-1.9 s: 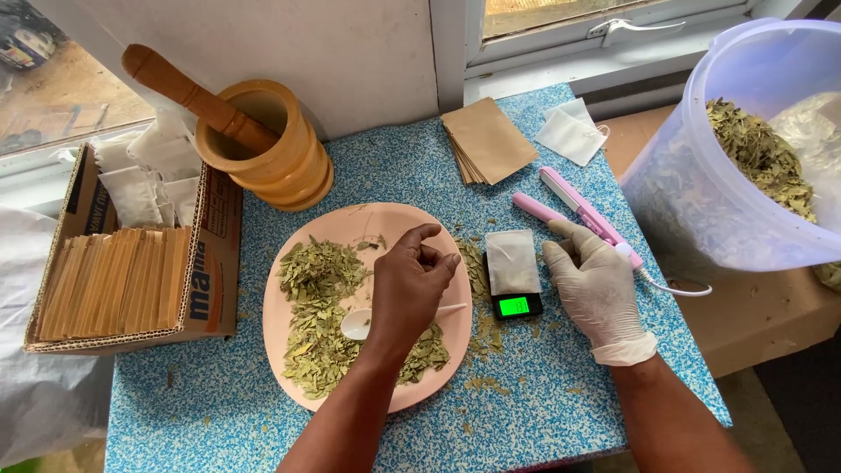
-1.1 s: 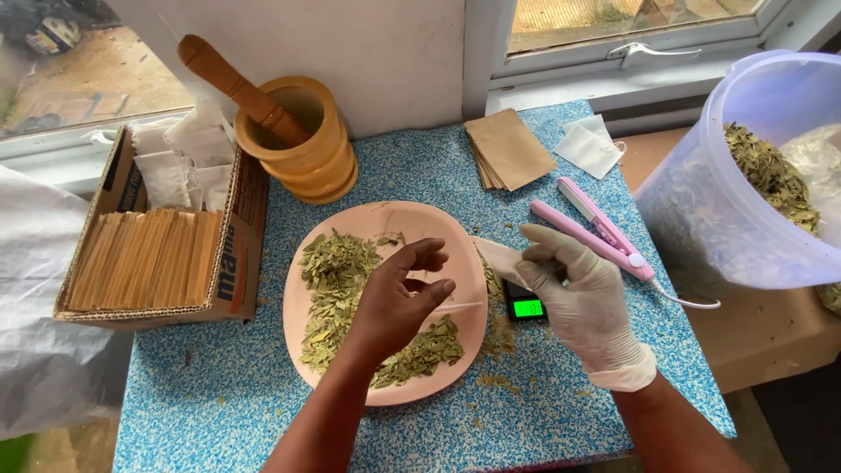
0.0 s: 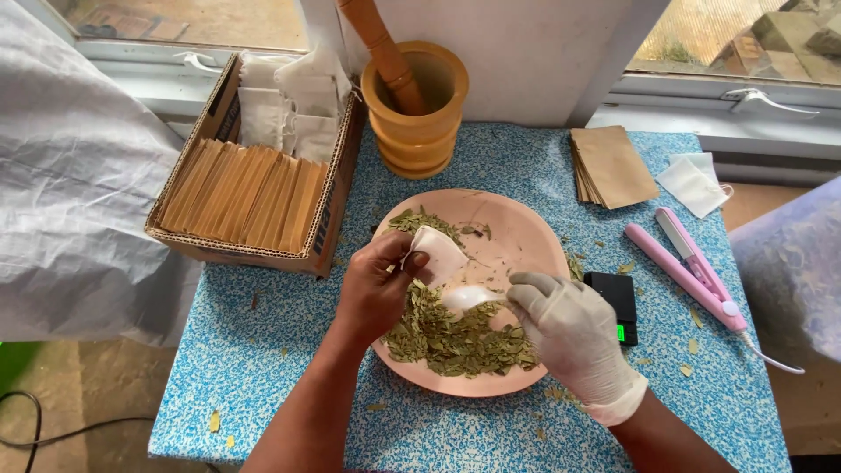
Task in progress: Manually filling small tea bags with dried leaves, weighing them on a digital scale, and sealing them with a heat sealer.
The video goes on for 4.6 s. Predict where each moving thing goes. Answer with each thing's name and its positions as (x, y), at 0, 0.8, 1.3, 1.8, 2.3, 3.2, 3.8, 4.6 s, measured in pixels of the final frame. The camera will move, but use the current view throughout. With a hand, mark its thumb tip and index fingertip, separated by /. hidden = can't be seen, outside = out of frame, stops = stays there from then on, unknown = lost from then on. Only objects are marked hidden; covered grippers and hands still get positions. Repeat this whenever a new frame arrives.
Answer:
white tea bag with dried leaves: (438, 255) (447, 263) (455, 269) (462, 256) (467, 264) (466, 268) (462, 269) (458, 275)
white plastic spoon: (476, 297) (482, 254) (479, 267) (499, 257) (491, 265) (493, 270) (491, 275) (488, 281)
left hand: (426, 257)/(426, 262) (435, 264)/(432, 256) (441, 270)/(438, 261) (440, 277)/(433, 232) (442, 273)/(444, 243) (439, 271)/(444, 244) (437, 267)/(438, 239) (443, 276)/(440, 241)
right hand: (505, 296)/(511, 294) (528, 266)/(523, 244) (512, 276)/(512, 256) (533, 269)/(519, 259) (526, 273)/(510, 267) (520, 279)/(503, 263) (520, 281)/(504, 267) (517, 288)/(501, 275)

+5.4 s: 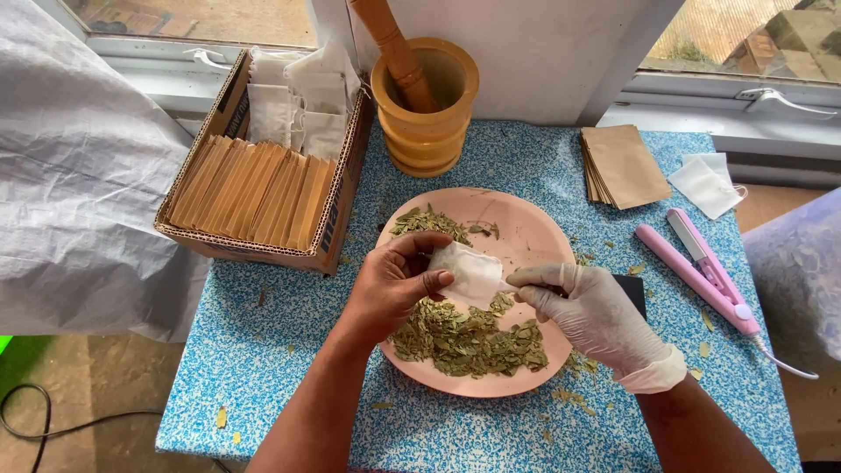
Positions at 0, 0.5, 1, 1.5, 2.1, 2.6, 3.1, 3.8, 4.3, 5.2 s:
white tea bag with dried leaves: (465, 275) (464, 275) (457, 267) (437, 239) (488, 258) (490, 281) (512, 280) (627, 284) (626, 283) (641, 280)
white plastic spoon: (494, 282) (493, 281) (501, 278) (468, 295) (610, 294) stops
left hand: (453, 276)/(450, 241) (455, 277)/(450, 242) (440, 267)/(433, 236) (423, 250)/(415, 229) (462, 277)/(464, 251) (478, 287)/(477, 270) (506, 281)/(503, 273) (623, 282)/(618, 276) (622, 281)/(615, 275) (628, 262)/(616, 253)
right hand: (525, 291)/(512, 278) (515, 289)/(503, 276) (537, 293)/(524, 281) (499, 296)/(492, 285) (505, 250)/(500, 241) (502, 272)/(499, 260) (662, 291)/(668, 268) (674, 326)/(670, 303) (674, 329)/(667, 306) (655, 278)/(672, 246)

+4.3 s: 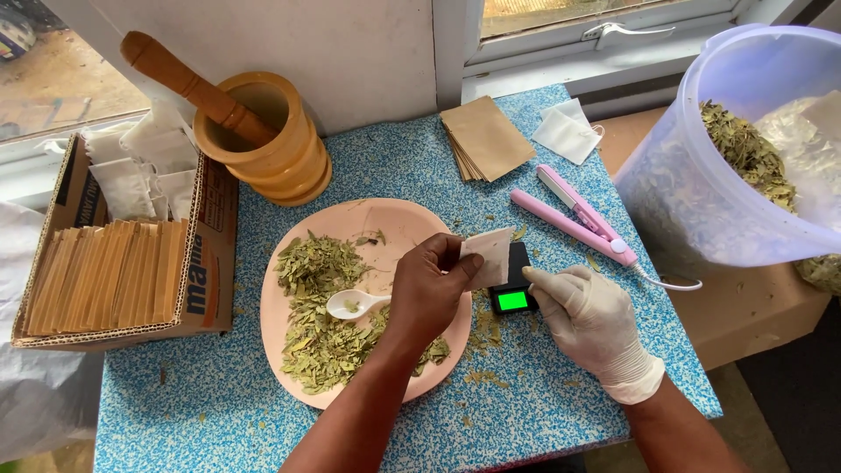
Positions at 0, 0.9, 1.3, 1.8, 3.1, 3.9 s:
white tea bag with dried leaves: (486, 258) (498, 250) (503, 250) stops
left hand: (480, 257)/(477, 252) (481, 237)/(477, 230) (487, 245)/(478, 226) (497, 244)/(487, 227) (497, 255)/(489, 229) (496, 256)/(483, 220)
right hand: (541, 287)/(526, 268) (505, 246)/(516, 210) (512, 249)/(524, 214) (523, 251)/(534, 215) (521, 256)/(529, 222) (524, 254)/(531, 224)

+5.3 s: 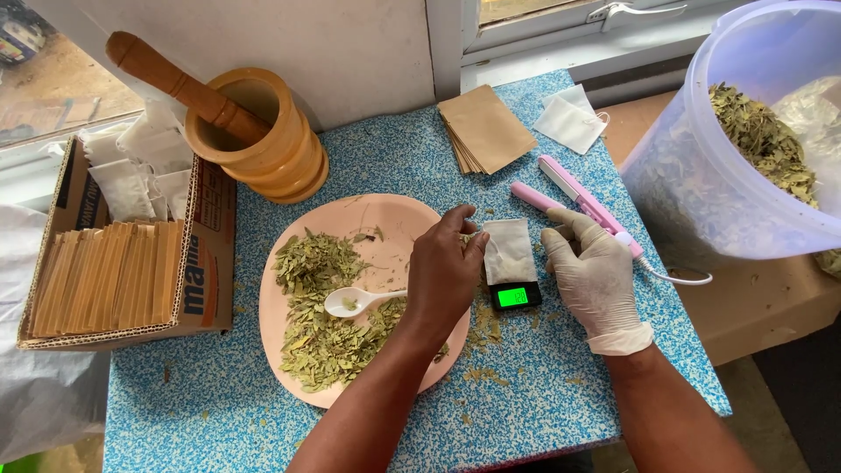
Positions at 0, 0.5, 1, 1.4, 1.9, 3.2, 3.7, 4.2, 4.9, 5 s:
white tea bag with dried leaves: (509, 251) (509, 251) (509, 251) (509, 251) (509, 251) (511, 249) (443, 275) (349, 346) (324, 268) (325, 270)
left hand: (485, 233)/(471, 207) (485, 234)/(473, 207) (487, 235)/(473, 209) (486, 235)/(473, 209) (488, 240)/(475, 214) (493, 249)/(489, 206) (435, 282)/(419, 238) (367, 351)/(380, 317) (314, 271)/(323, 259) (313, 271)/(322, 257)
right hand: (546, 233)/(550, 212) (547, 234)/(550, 214) (547, 232)/(551, 212) (548, 234)/(551, 214) (546, 234)/(551, 212) (529, 243)/(535, 196) (454, 262)/(437, 256) (345, 341)/(319, 346) (556, 227)/(575, 176) (557, 226)/(574, 177)

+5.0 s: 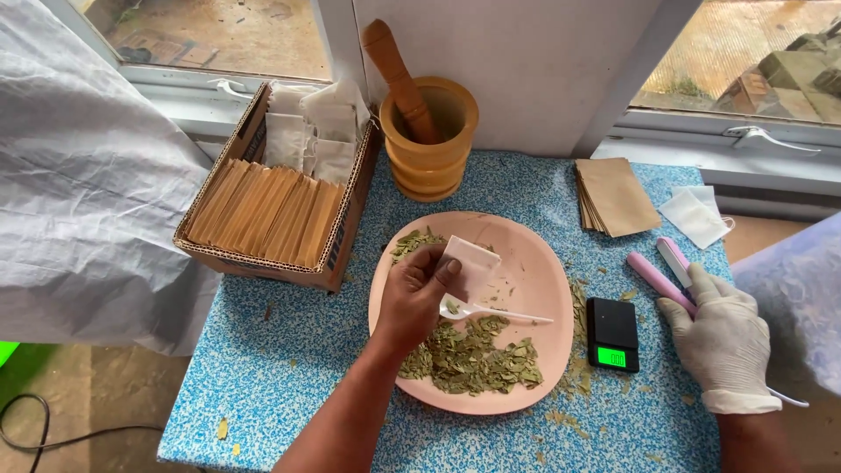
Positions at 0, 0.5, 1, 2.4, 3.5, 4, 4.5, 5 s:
white tea bag with dried leaves: (469, 268) (478, 280) (476, 293) hidden hidden hidden hidden hidden
pink heat sealer: (677, 286) (582, 275) (511, 283) (515, 289) stops
left hand: (456, 265)/(462, 256) (467, 276)/(473, 264) (467, 279)/(472, 265) (477, 286)/(482, 275) stops
right hand: (662, 303)/(690, 264) (571, 305)/(585, 228) (507, 311)/(517, 256) (514, 310)/(522, 269) stops

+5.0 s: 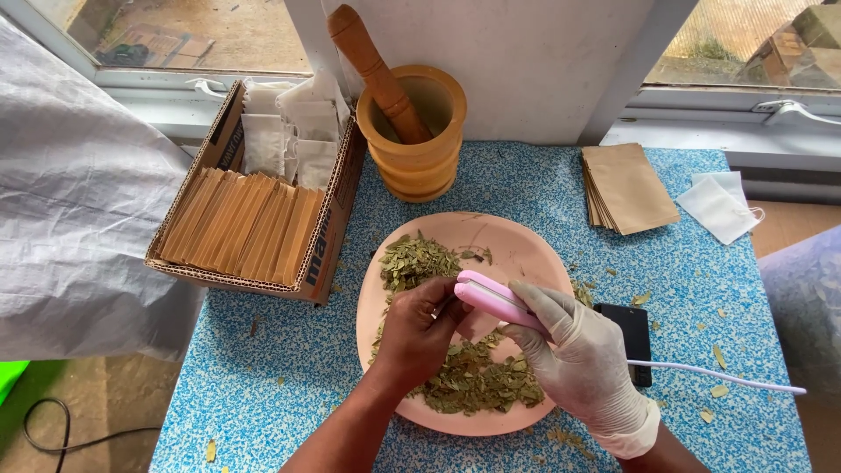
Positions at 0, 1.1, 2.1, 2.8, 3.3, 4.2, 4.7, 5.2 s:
left hand: (470, 302)/(475, 286) (446, 283)/(459, 277) stops

